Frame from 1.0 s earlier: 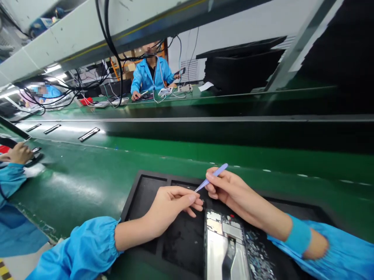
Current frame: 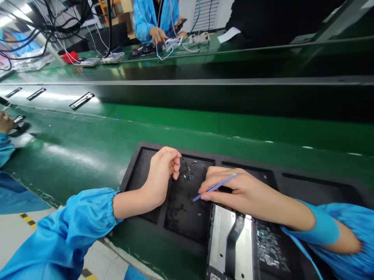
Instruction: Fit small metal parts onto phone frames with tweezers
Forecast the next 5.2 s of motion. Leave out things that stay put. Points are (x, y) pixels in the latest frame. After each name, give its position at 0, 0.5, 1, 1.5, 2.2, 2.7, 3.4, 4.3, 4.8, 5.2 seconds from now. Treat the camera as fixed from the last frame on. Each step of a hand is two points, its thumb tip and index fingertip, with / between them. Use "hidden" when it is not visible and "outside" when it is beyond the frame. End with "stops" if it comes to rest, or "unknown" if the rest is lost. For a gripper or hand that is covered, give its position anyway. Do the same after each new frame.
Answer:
purple tweezers: (215, 187) (216, 188) (216, 187) (220, 180) (246, 152) (258, 166) (242, 158) (235, 158) (238, 157) (241, 153)
phone frame: (233, 243) (233, 243) (233, 243) (233, 243) (233, 243) (233, 243) (246, 230) (252, 225) (257, 226) (264, 226)
left hand: (178, 154)/(176, 159) (178, 154)/(178, 160) (180, 155)/(179, 160) (187, 160)/(188, 165) (207, 170)/(207, 175) (203, 161)/(205, 164) (216, 204)/(216, 188) (212, 203)/(221, 186) (216, 203)/(219, 187) (219, 204)/(220, 184)
right hand: (201, 194)/(199, 197) (202, 196)/(201, 198) (201, 195)/(201, 198) (204, 186)/(206, 192) (228, 151)/(232, 158) (227, 163)/(227, 166) (227, 149)/(240, 173) (225, 152)/(224, 164) (226, 151)/(227, 161) (227, 147)/(228, 157)

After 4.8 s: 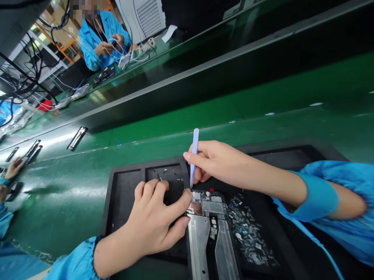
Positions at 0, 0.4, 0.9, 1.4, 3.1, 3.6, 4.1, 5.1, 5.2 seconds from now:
purple tweezers: (193, 158) (195, 153) (195, 151) (197, 149) hidden (289, 163) (271, 153) (175, 166) (179, 161)
phone frame: (212, 237) (212, 237) (214, 238) (218, 243) (154, 124) (160, 122) stops
phone frame: (77, 138) (77, 138) (77, 138) (77, 138) (77, 138) (90, 134) (92, 135) (210, 217) (216, 218)
left hand: (185, 216)/(188, 194) (185, 217)/(187, 192) (184, 216)/(187, 193) (184, 215)/(187, 192) (163, 125)/(156, 110) (95, 136)/(77, 141) (93, 135)/(74, 130) (210, 268)/(204, 243) (205, 269)/(207, 246)
right hand: (181, 156)/(186, 166) (182, 152)/(187, 161) (184, 147)/(188, 158) (187, 144)/(193, 156) unknown

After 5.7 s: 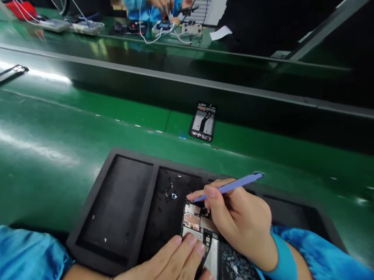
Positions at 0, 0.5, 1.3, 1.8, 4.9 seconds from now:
purple tweezers: (228, 187) (229, 194) (236, 205) (237, 216) (198, 245)
phone frame: (200, 243) (202, 244) (203, 246) (203, 246) (218, 271)
left hand: outside/(211, 266) outside/(212, 269) outside/(209, 269) outside/(209, 269) outside/(199, 266)
right hand: (209, 185)/(200, 194) (202, 196)/(198, 198) (197, 198)/(202, 204) (197, 206)/(199, 205) (183, 244)/(171, 249)

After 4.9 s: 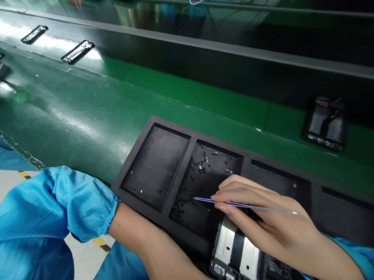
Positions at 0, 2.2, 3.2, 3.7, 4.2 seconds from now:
purple tweezers: (245, 205) (250, 199) (278, 153) (271, 153) (273, 152)
phone frame: (238, 243) hidden (254, 234) stops
right hand: (224, 204)/(214, 203) (227, 197)/(216, 194) (289, 145)/(253, 154) (278, 145)/(246, 153) (282, 145)/(248, 156)

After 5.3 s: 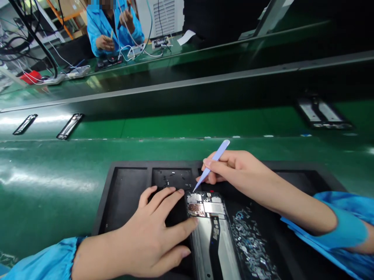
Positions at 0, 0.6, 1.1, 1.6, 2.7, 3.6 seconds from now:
purple tweezers: (211, 166) (210, 164) (212, 161) (214, 155) (267, 132) (254, 163)
left hand: (183, 247)/(195, 219) (185, 190)/(184, 191) (195, 195)/(187, 188) (194, 196)/(187, 189) (187, 187)/(190, 174) (197, 199)/(229, 191)
right hand: (197, 159)/(212, 181) (200, 161)/(210, 179) (203, 157)/(210, 175) (205, 151)/(210, 171) (253, 120)/(247, 142) (239, 163)/(235, 178)

